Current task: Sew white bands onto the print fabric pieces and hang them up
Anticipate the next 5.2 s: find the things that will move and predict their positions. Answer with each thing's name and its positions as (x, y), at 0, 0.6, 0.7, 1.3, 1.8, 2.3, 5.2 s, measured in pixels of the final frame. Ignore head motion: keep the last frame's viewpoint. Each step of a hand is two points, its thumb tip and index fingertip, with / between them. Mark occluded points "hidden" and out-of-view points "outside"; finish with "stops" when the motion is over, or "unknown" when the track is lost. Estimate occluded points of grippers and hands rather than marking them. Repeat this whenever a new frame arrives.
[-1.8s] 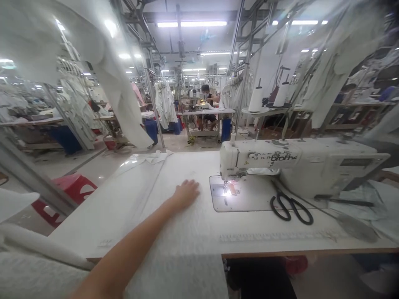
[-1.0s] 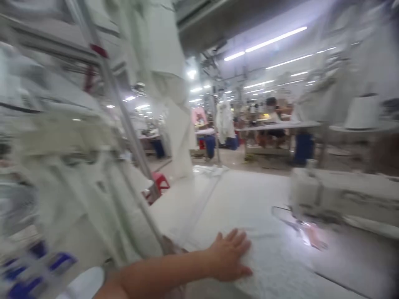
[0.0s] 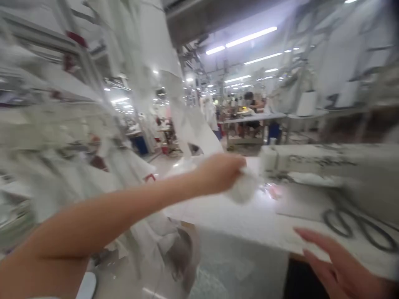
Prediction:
pale leopard-print fabric: (240, 237) (240, 237) (240, 237) (240, 237) (240, 237) (240, 237) (248, 200)
white fabric band: (221, 158) outside outside outside outside (279, 235) (270, 219)
left hand: (236, 170)/(239, 175) (302, 261)/(296, 259) (293, 277)/(288, 270) (301, 264)/(300, 264) outside/(340, 272) (270, 190)/(264, 191) (268, 198)/(271, 190)
right hand: (303, 255)/(296, 231) outside outside outside outside (284, 264)/(277, 266) unknown

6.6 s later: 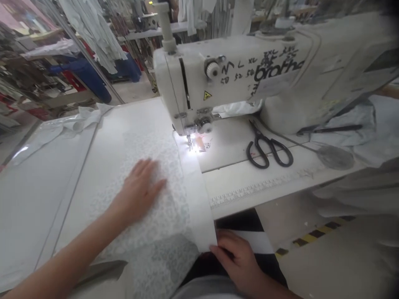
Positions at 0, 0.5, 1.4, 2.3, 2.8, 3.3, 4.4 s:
pale leopard-print fabric: (159, 224) (153, 216) (141, 208) (133, 209) (137, 188) (140, 193) (147, 209)
white fabric band: (198, 199) (198, 198) (197, 200) (193, 198) (191, 184) (189, 179) (202, 206)
left hand: (164, 177)/(157, 161) (151, 170)/(145, 158) (195, 211)/(202, 198) (192, 208)/(202, 194) (190, 176)/(193, 166) (184, 147)/(182, 141) (215, 287)/(226, 281)
right hand: (215, 246)/(213, 257) (210, 251)/(215, 266) (215, 253)/(207, 252) (208, 243)/(202, 251) (203, 196)/(197, 205) (197, 163)/(189, 168) (225, 290)/(231, 290)

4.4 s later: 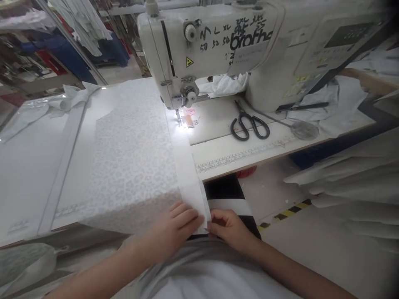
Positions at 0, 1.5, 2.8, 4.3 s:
pale leopard-print fabric: (137, 170) (128, 169) (123, 128) (126, 112)
white fabric band: (187, 170) (183, 161) (168, 123) (161, 103)
left hand: (196, 226)/(205, 222) (186, 205)/(193, 202) (170, 148)/(175, 140) (169, 132)/(177, 128)
right hand: (203, 225)/(210, 230) (210, 223)/(202, 231) (184, 142)/(182, 151) (182, 131)/(177, 128)

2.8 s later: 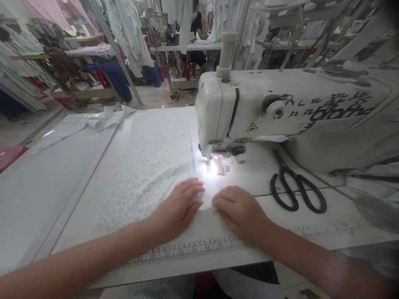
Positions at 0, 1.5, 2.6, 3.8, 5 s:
pale leopard-print fabric: (153, 170) (160, 149) (145, 209) (164, 236) (162, 229)
white fabric band: (203, 170) (197, 144) (160, 158) (138, 179) (130, 175)
left hand: (200, 203)/(207, 192) (201, 180)/(210, 174) (129, 239)/(107, 251) (206, 194)/(213, 180) (203, 178)/(209, 172)
right hand: (220, 202)/(214, 211) (216, 180)/(209, 173) (226, 178)/(221, 168) (218, 194)/(212, 182) (300, 195)/(304, 187)

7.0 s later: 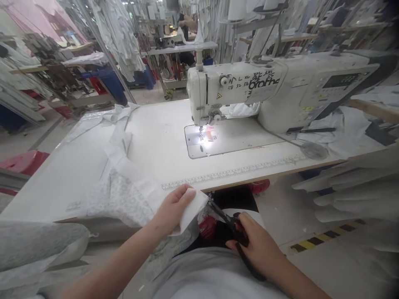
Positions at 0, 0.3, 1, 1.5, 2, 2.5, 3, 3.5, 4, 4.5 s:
pale leopard-print fabric: (128, 206) (128, 206) (129, 203) (136, 202) (139, 206) (136, 197) (132, 198) (144, 210) (186, 233) (191, 238)
white fabric band: (140, 183) (140, 181) (141, 177) (145, 177) (133, 172) (133, 171) (144, 165) (167, 192) (186, 202) (126, 219)
black scissors: (233, 226) (227, 225) (226, 224) (223, 224) (243, 150) (256, 134) stops
left hand: (196, 190)/(195, 197) (196, 191)/(195, 197) (198, 193)/(197, 199) (203, 196)/(201, 203) (187, 162)/(187, 163) (178, 174)/(186, 169) (193, 190)/(199, 179) (223, 236)/(220, 235) (200, 205)/(197, 204) (194, 209)/(201, 215)
right hand: (232, 237)/(240, 234) (226, 235)/(234, 230) (224, 235)/(233, 231) (221, 235)/(232, 238) (243, 158)/(250, 152) (204, 203)/(190, 192) (207, 175)/(207, 175) (212, 240)/(210, 216) (210, 189)/(216, 207) (208, 212)/(201, 205)

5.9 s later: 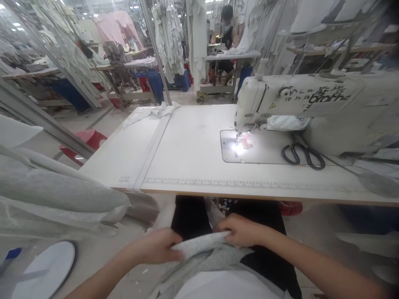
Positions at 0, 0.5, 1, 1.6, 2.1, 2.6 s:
pale leopard-print fabric: (203, 252) (187, 167) (203, 162) (215, 160) (220, 164) (220, 164)
white fabric band: (271, 231) (271, 231) (267, 225) (264, 218) (257, 216) (241, 199)
left hand: (181, 259)/(171, 258) (188, 123)/(185, 108) (218, 181)/(222, 170) (230, 152)/(232, 142) (255, 213)/(265, 228) (244, 175)/(247, 174)
right hand: (231, 237)/(231, 236) (212, 205)/(215, 202) (242, 196)/(236, 195) (280, 217)/(273, 213) (265, 223)/(279, 230) (240, 220)/(238, 209)

